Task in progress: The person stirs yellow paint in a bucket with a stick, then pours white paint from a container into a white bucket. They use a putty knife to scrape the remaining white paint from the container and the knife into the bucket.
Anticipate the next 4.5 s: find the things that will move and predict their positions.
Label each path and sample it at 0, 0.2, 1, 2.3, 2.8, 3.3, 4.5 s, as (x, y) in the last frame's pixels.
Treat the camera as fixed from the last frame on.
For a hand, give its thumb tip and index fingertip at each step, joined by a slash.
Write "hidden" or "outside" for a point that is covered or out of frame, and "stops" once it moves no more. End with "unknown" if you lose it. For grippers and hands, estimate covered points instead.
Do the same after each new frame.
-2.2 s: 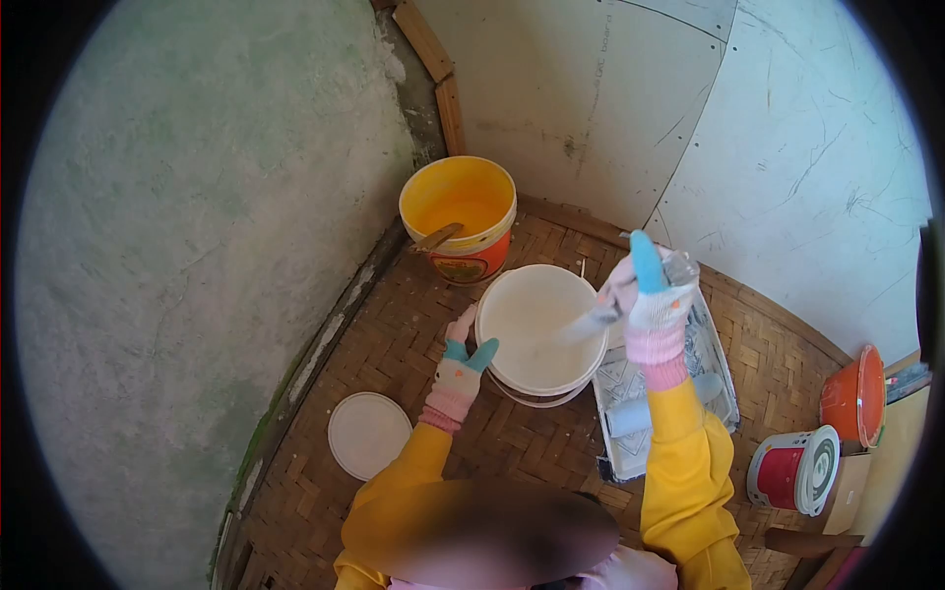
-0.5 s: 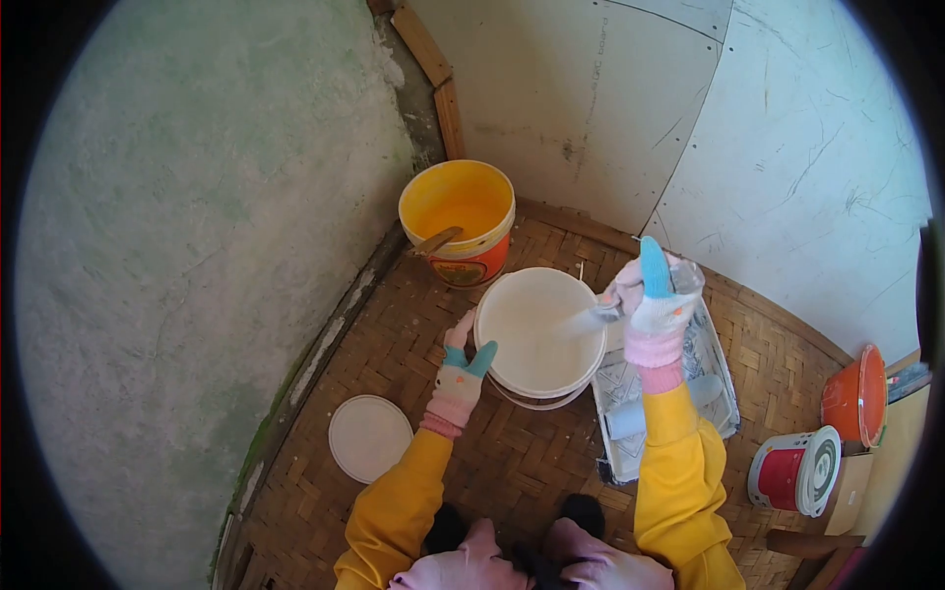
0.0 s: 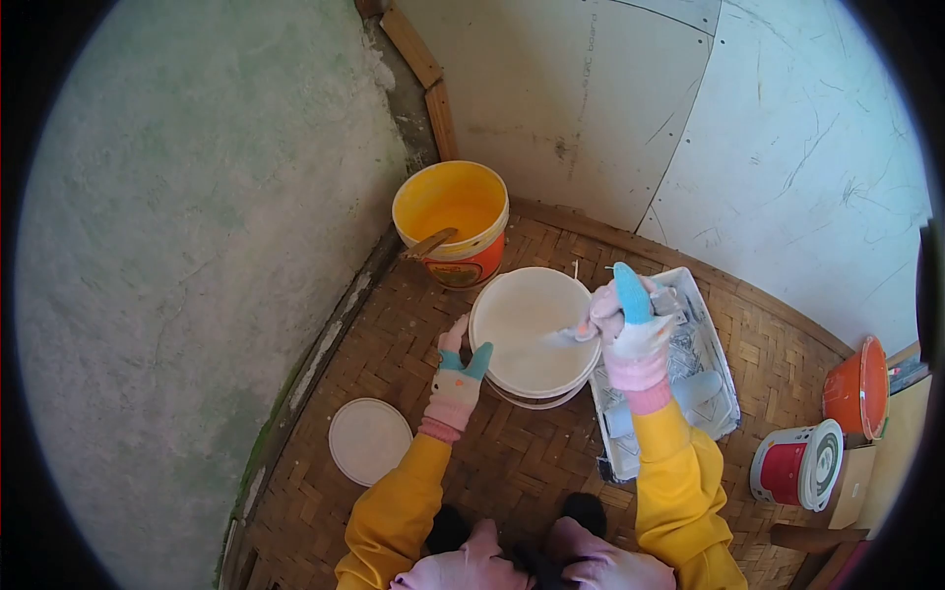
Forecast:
white paint bucket with maroon label: (534, 335) (536, 334) (563, 342) (578, 340) (587, 337) (594, 337) (590, 327)
long flat paint-coated stirring blade: (580, 333) (613, 316) (682, 318) (699, 306) (664, 333) (667, 362) (660, 338)
left hand: (489, 349)/(470, 319) (492, 362)/(471, 357) (517, 338)/(498, 338) (543, 329)/(525, 327) (574, 327)/(553, 326) (581, 325)/(560, 324) (562, 307)/(540, 309)
right hand: (616, 286)/(613, 286) (666, 261)/(651, 274) (762, 300)/(733, 302) (779, 296)/(743, 278) (755, 305)/(735, 313) (759, 331)/(733, 341) (783, 342)/(761, 342)

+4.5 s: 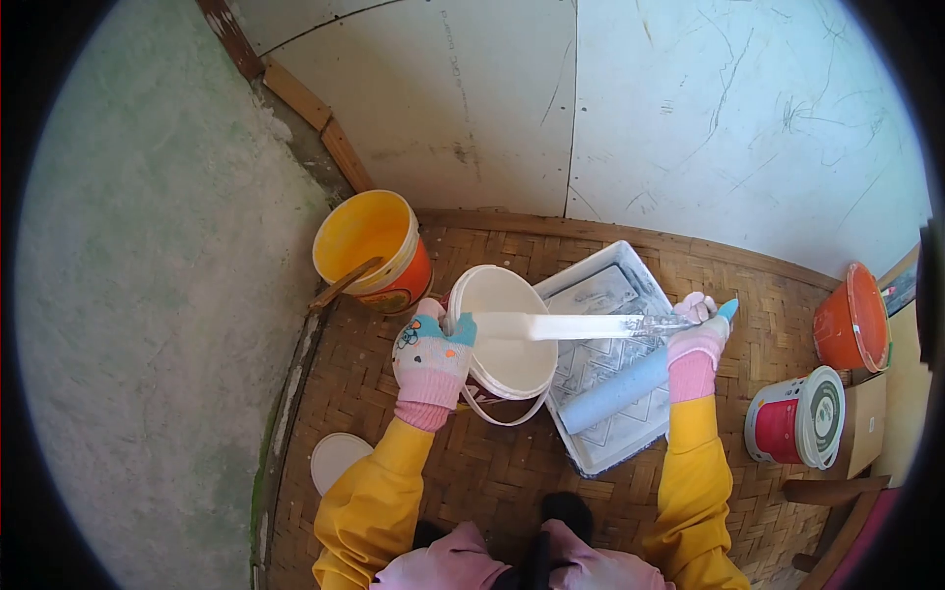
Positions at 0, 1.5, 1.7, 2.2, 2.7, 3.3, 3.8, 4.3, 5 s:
white paint bucket with maroon label: (499, 335) (507, 334) (493, 333) (484, 334) (452, 348) (432, 376) (433, 378) (431, 376) (442, 363)
long flat paint-coated stirring blade: (594, 326) (711, 305) (708, 312) (701, 317) (695, 324) (658, 331) (650, 336) (658, 338) (675, 333)
left hand: (463, 322)/(443, 328) (476, 314)/(452, 321) (455, 316)/(433, 321) (440, 322)/(421, 329) (393, 351)/(385, 363) (376, 397)/(381, 410) (376, 400)/(381, 410) (376, 398)/(379, 410) (386, 383)/(385, 396)
right hand: (741, 302)/(712, 308) (790, 286)/(799, 286) (785, 302)/(810, 291) (813, 334)/(786, 335) (811, 365)/(772, 340) (775, 364)/(739, 356) (751, 368)/(730, 369) (757, 373)/(739, 372) (780, 374)/(752, 367)

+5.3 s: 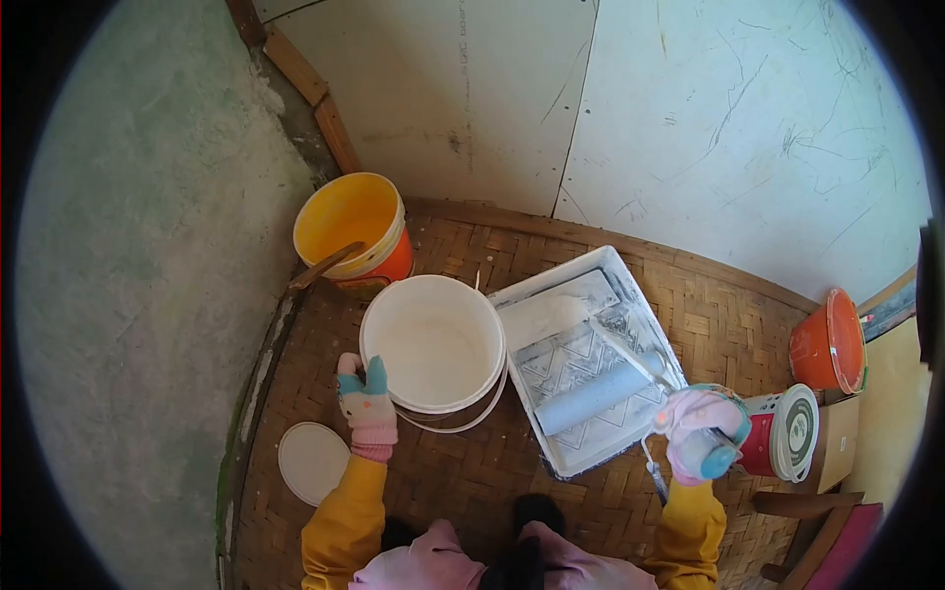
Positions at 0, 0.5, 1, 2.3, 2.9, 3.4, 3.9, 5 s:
white paint bucket with maroon label: (433, 347) (478, 334) (482, 334) (486, 338) (487, 345) (495, 346) (501, 335) (469, 328)
long flat paint-coated stirring blade: (650, 375) (706, 360) (623, 334) (550, 287) (574, 319) (579, 361) (590, 346) (713, 314)
left hand: (375, 357)/(369, 373) (433, 330)/(415, 339) (442, 330)/(420, 338) (445, 338)/(429, 348) (465, 349)/(444, 353) (475, 348)/(454, 354) (470, 333)/(449, 339) (416, 323)/(402, 335)
right hand: (717, 451)/(688, 429) (833, 399)/(811, 396) (791, 323)/(762, 337) (643, 236)/(593, 270) (676, 227)/(647, 258) (693, 309)/(670, 329) (731, 329)/(709, 341) (820, 314)/(800, 309)

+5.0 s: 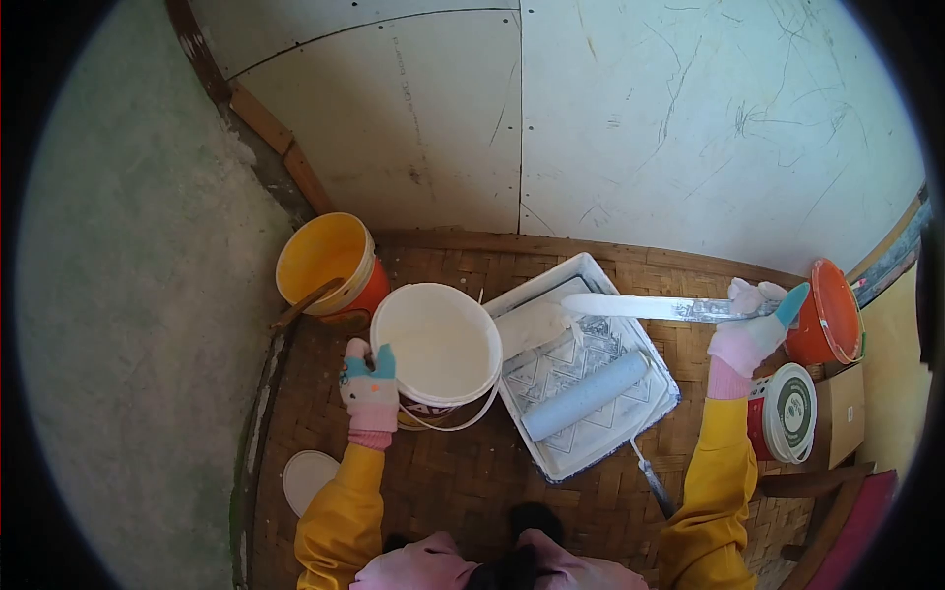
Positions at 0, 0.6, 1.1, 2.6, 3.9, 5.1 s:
white paint bucket with maroon label: (436, 350) (401, 383) (401, 383) (401, 383) (427, 359) (460, 349)
long flat paint-coated stirring blade: (673, 308) (659, 306) (643, 311) (620, 328) (689, 323) (604, 350)
left hand: (386, 349)/(376, 361) (346, 404)/(351, 416) (346, 405)/(350, 417) (346, 406)/(351, 416) (378, 371)/(369, 386) (419, 352)/(404, 362)
right hand: (790, 291)/(767, 289) (771, 291)/(729, 294) (753, 284)/(709, 300) (703, 299)/(673, 329) (820, 329)/(783, 333) (773, 321)/(746, 341)

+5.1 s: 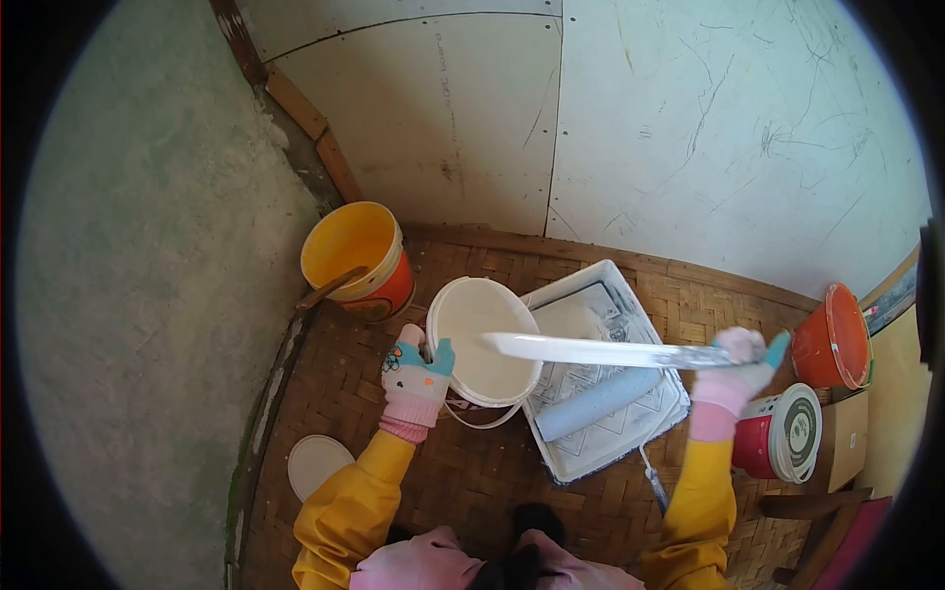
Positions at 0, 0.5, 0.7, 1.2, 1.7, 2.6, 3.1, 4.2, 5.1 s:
long flat paint-coated stirring blade: (623, 354) (527, 320) (551, 332) (546, 335) (543, 314) (526, 291) (567, 331) (577, 345) (682, 317)
left hand: (443, 344)/(427, 352) (439, 346)/(421, 352) (434, 346)/(418, 353) (428, 348)/(412, 356) (439, 348)/(422, 356) (448, 359)/(436, 356) (459, 361)/(440, 365) (445, 342)/(430, 353) (447, 342)/(431, 350)
right hand: (787, 337)/(761, 354) (623, 254)/(582, 285) (602, 255)/(591, 285) (625, 252)/(599, 286) (648, 232)/(607, 270) (583, 204)/(563, 249) (655, 241)/(629, 273) (720, 319)/(695, 334) (821, 323)/(797, 332)

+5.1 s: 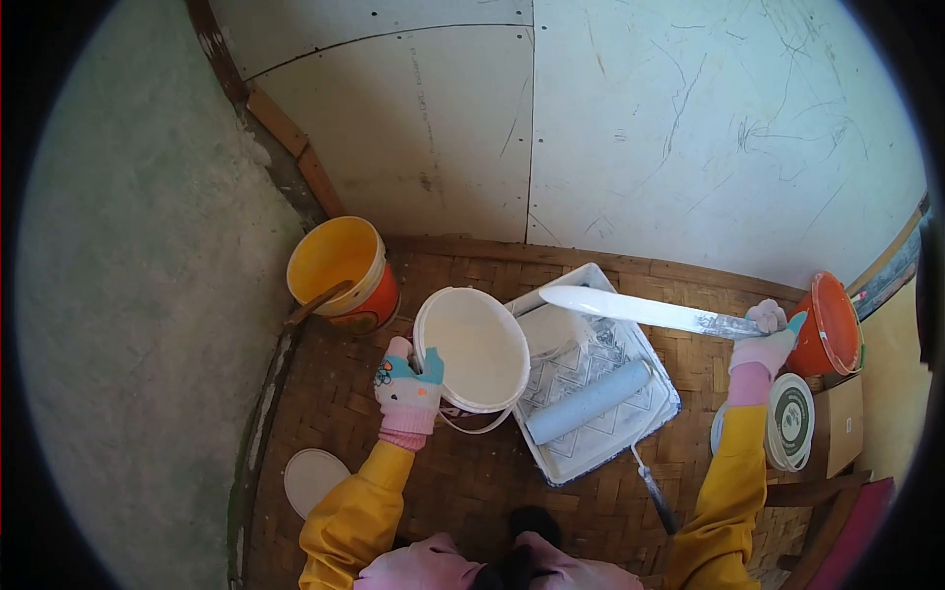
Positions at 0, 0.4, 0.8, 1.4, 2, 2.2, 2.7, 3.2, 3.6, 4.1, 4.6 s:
white paint bucket with maroon label: (470, 354) (428, 360) (412, 378) (411, 380) (411, 380) (412, 381) (411, 380) (411, 380) (409, 381) (410, 380) (447, 361)
long flat paint-coated stirring blade: (664, 316) (672, 316) (654, 311) (637, 316) (635, 317) (636, 321) (631, 325) (633, 324) (620, 334) (621, 343) (690, 352)
left hand: (431, 352)/(417, 360) (376, 369)/(370, 384) (358, 395)/(360, 407) (357, 396)/(359, 409) (357, 396)/(360, 409) (356, 396)/(359, 409) (356, 396)/(359, 410) (356, 396)/(360, 410) (357, 396)/(359, 410) (357, 396)/(359, 409) (403, 371)/(391, 382)
right hand: (805, 313)/(781, 324) (764, 284)/(762, 283) (747, 276)/(722, 282) (717, 274)/(694, 297) (709, 286)/(684, 306) (702, 288)/(681, 309) (711, 288)/(686, 314) (710, 291)/(684, 320) (698, 314)/(679, 341) (696, 328)/(674, 349) (824, 357)/(799, 368)

